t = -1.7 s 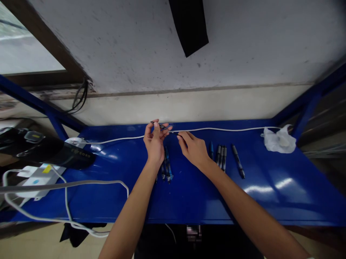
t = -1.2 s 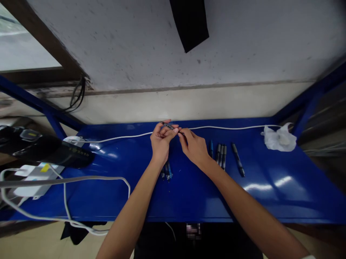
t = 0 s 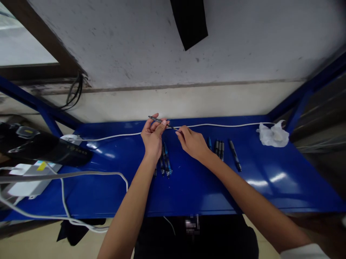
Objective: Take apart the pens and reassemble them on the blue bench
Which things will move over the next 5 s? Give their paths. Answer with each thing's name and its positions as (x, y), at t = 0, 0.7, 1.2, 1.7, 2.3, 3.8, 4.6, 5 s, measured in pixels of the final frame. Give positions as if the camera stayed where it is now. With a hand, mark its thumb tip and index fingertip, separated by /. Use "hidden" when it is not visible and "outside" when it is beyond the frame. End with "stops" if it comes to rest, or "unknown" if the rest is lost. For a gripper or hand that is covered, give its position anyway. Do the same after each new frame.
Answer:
black pen with gray grip: (162, 123) (167, 123) (167, 123) (177, 127) (180, 130) stops
left hand: (166, 122)/(159, 115) (176, 123)/(166, 117) (175, 124)/(166, 118) (184, 128)/(177, 122) (189, 132)/(184, 127) stops
right hand: (177, 133)/(180, 134) (184, 135)/(184, 135) (186, 133)/(185, 135) (184, 135)/(185, 134) (187, 135)/(188, 135) stops

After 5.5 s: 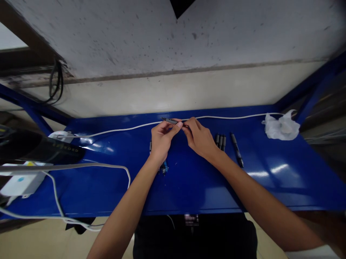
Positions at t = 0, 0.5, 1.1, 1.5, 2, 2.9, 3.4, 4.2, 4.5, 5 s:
left hand: (183, 123)/(181, 121) (182, 122)/(180, 120) (181, 122)/(179, 120) (181, 122)/(179, 121) (181, 122)/(181, 121) (178, 120)/(178, 119) stops

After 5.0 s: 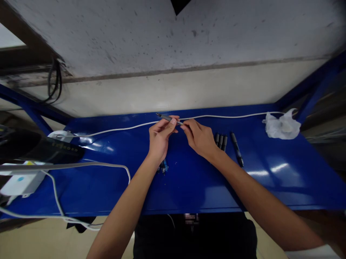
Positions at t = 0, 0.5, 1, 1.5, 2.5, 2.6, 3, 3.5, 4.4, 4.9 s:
black pen with gray grip: (172, 120) (173, 120) (172, 120) (175, 120) (208, 130) (209, 129) (208, 129) (239, 131) (231, 141) hidden
left hand: (176, 120)/(178, 118) (177, 120)/(178, 118) (176, 120)/(177, 122) (176, 119)/(177, 121) (169, 116)/(173, 120) (169, 116)/(173, 120) (170, 116)/(173, 121) (167, 114)/(172, 120) (149, 157)/(150, 151) (149, 159)/(150, 149)
right hand: (182, 127)/(183, 127) (181, 130)/(182, 127) (181, 129)/(179, 131) (186, 122)/(186, 124) (217, 107)/(218, 122) (217, 107)/(217, 122) (221, 105)/(218, 122) (263, 126)/(240, 130) (221, 158)/(222, 142) (220, 166)/(221, 147)

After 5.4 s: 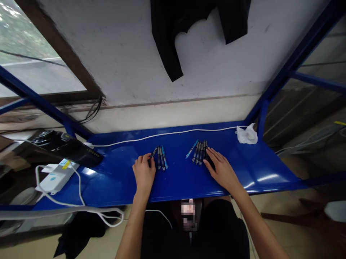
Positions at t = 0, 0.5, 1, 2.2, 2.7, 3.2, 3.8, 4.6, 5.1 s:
black pen with gray grip: (154, 155) (156, 155) (157, 155) (174, 131) (172, 135) (173, 134) stops
left hand: (151, 159)/(151, 155) (152, 160)/(154, 154) (155, 160)/(157, 155) (177, 133)/(176, 132) (162, 127)/(168, 125) (166, 127)/(168, 129) (171, 130)/(171, 126) (171, 129)/(167, 134) (173, 131)/(169, 135)
right hand: (205, 162)/(205, 149) (205, 161)/(205, 149) (205, 161)/(205, 150) (178, 137)/(176, 132) (174, 139)/(175, 142) (175, 136)/(179, 142) (177, 136)/(180, 140) (177, 136)/(177, 139) (177, 137)/(177, 134)

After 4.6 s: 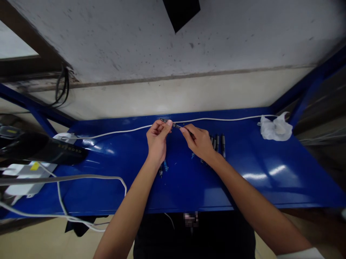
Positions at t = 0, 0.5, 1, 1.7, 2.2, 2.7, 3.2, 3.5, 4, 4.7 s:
black pen with gray grip: (174, 124) (176, 125) (175, 124) (167, 121) (157, 120) (167, 121) (163, 120) (161, 121) (174, 124) (157, 120)
left hand: (172, 121)/(167, 127) (176, 124)/(170, 128) (178, 125)/(172, 128) (169, 120)/(164, 124) (152, 117)/(153, 120) (169, 120)/(166, 119) (170, 121)/(165, 119) (168, 121)/(163, 118) (181, 127)/(176, 122) (154, 118)/(151, 118)
right hand: (182, 130)/(181, 134) (181, 131)/(182, 126) (181, 131)/(180, 128) (183, 129)/(179, 129) (183, 129)/(180, 127) (181, 130)/(178, 128) (181, 130)/(179, 130) (182, 128)/(180, 128) (182, 130)/(179, 129) (183, 128)/(184, 127)

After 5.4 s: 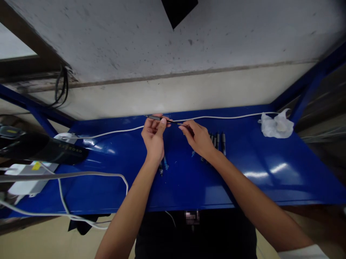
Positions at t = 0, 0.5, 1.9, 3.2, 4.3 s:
black pen with gray grip: (163, 119) (177, 124) (176, 124) (175, 124) (169, 121)
left hand: (167, 119)/(162, 116) (183, 127)/(180, 123) (181, 125)/(178, 122) (178, 124)/(177, 121) (172, 121)/(170, 122)

